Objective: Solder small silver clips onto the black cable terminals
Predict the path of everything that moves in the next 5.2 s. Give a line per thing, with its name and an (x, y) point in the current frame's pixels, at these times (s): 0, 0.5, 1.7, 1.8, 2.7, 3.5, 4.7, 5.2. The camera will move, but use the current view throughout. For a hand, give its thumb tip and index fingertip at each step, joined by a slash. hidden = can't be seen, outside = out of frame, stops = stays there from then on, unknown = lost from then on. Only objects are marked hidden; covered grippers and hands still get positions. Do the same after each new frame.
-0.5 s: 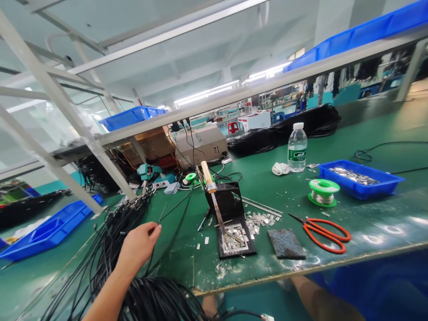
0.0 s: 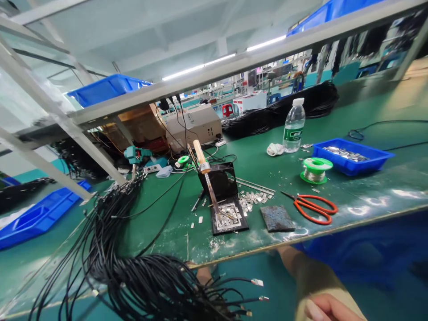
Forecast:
dark gray scouring pad: (277, 218) (277, 218) (277, 218) (277, 218) (279, 219) (232, 243) (269, 229) (269, 229)
black cable with silver terminal: hidden (256, 307) (239, 281) (236, 272) (229, 255) (215, 254) (222, 251) (223, 249)

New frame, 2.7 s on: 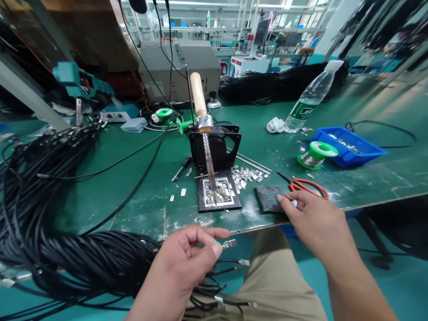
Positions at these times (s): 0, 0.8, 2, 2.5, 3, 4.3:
dark gray scouring pad: (270, 199) (221, 223) (261, 207) stops
black cable with silver terminal: (225, 245) (207, 246) (215, 239) (217, 238) (218, 232) (218, 215)
short piece of solder wire: hidden hidden hidden hidden (232, 243) (222, 219)
left hand: (227, 242)/(214, 260) (204, 242)/(199, 261) (216, 236)/(205, 257) (218, 235)/(209, 255) (218, 231)/(209, 249) (220, 207)/(205, 226)
right hand: (281, 197)/(286, 205) (234, 217)/(236, 231) unknown

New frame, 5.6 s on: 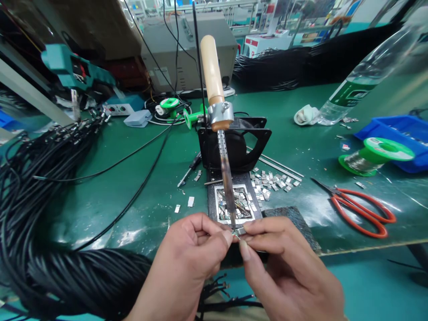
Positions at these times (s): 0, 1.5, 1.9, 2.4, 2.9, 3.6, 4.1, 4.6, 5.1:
dark gray scouring pad: (292, 223) (292, 223) (292, 223) (292, 223) (292, 223) (292, 223) (292, 223) (291, 254) (233, 248)
black cable with silver terminal: (235, 234) (236, 231) (236, 231) (235, 232) (235, 232) (235, 236) (236, 249) (243, 284) (207, 271)
short piece of solder wire: (239, 238) (238, 235) (238, 235) (238, 236) (270, 239) (262, 236) hidden hidden hidden
left hand: (237, 229)/(218, 245) (240, 227)/(218, 244) (240, 226)/(216, 245) (238, 227)/(215, 247) (240, 231)/(219, 248) (239, 233)/(221, 249) (239, 248)/(219, 263) (244, 287)/(230, 300) (213, 272)/(191, 300)
right hand: (249, 245)/(246, 252) (248, 240)/(246, 249) (247, 239)/(245, 248) (246, 241)/(244, 251) (255, 233)/(252, 242) (247, 226)/(247, 239) (292, 234)/(298, 235) (302, 249)/(302, 250) (249, 238)/(251, 250)

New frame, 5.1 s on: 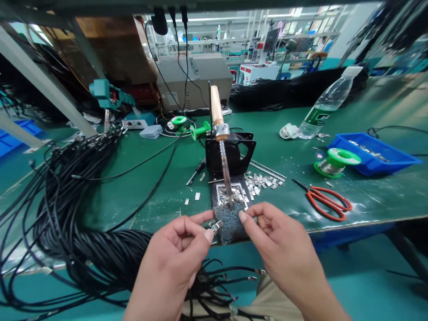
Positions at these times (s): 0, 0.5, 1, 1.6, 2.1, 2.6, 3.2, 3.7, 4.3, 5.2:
dark gray scouring pad: (231, 222) (234, 228) (294, 207) stops
black cable with silver terminal: (215, 228) (219, 232) (232, 228) (233, 223) (234, 217) (233, 214) stops
short piece of solder wire: hidden hidden hidden (255, 235) (261, 221) (253, 213) (252, 210) (253, 210) (253, 209) (253, 213)
left hand: (218, 226)/(204, 247) (219, 230)/(209, 252) (235, 226)/(220, 239) (238, 224)/(225, 236) (237, 214)/(222, 228) (237, 210)/(222, 222) (237, 208)/(221, 218) (238, 205)/(221, 219) (241, 208)/(221, 218) (238, 207)/(222, 223)
right hand: (242, 213)/(245, 226) (250, 216)/(254, 231) unknown

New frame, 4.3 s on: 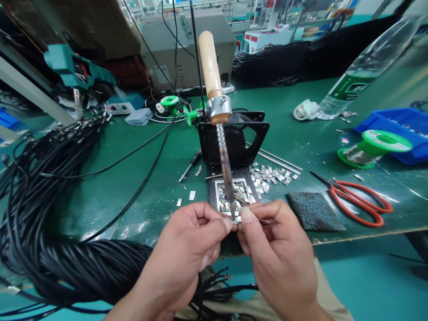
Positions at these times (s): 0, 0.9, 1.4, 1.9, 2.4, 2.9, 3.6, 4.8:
black cable with silver terminal: (235, 222) (235, 224) (245, 254) (249, 271) (240, 246) (237, 237) (238, 237) (236, 226)
short piece of solder wire: (263, 221) (262, 226) (277, 259) (288, 280) (249, 249) (253, 238) stops
left hand: (246, 222)/(219, 235) (242, 220)/(219, 240) (256, 256)/(229, 274) (258, 268)/(232, 286) (245, 246)/(230, 262) (238, 235)/(228, 252) (239, 236)/(228, 252) (238, 224)/(232, 242)
right hand: (243, 209)/(246, 221) (246, 215)/(246, 227) (257, 247)/(262, 260) (263, 263)/(269, 280) (254, 252)/(255, 264) (263, 246)/(251, 244) (266, 250)/(260, 249) (250, 234)/(242, 239)

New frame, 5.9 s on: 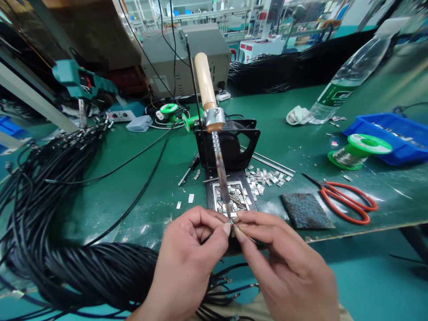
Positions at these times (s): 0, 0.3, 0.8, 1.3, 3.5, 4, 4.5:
black cable with silver terminal: (232, 224) (232, 223) (231, 222) (230, 224) (96, 206) hidden hidden
short piece of solder wire: (247, 236) (247, 237) (237, 226) (253, 222) hidden hidden outside
left hand: (233, 222)/(227, 239) (232, 222)/(226, 239) (231, 223)/(225, 240) (235, 222)/(226, 239) (110, 209)/(109, 214) unknown
right hand: (246, 231)/(239, 236) (245, 231)/(238, 236) (245, 231)/(239, 235) (239, 214)/(240, 225) unknown

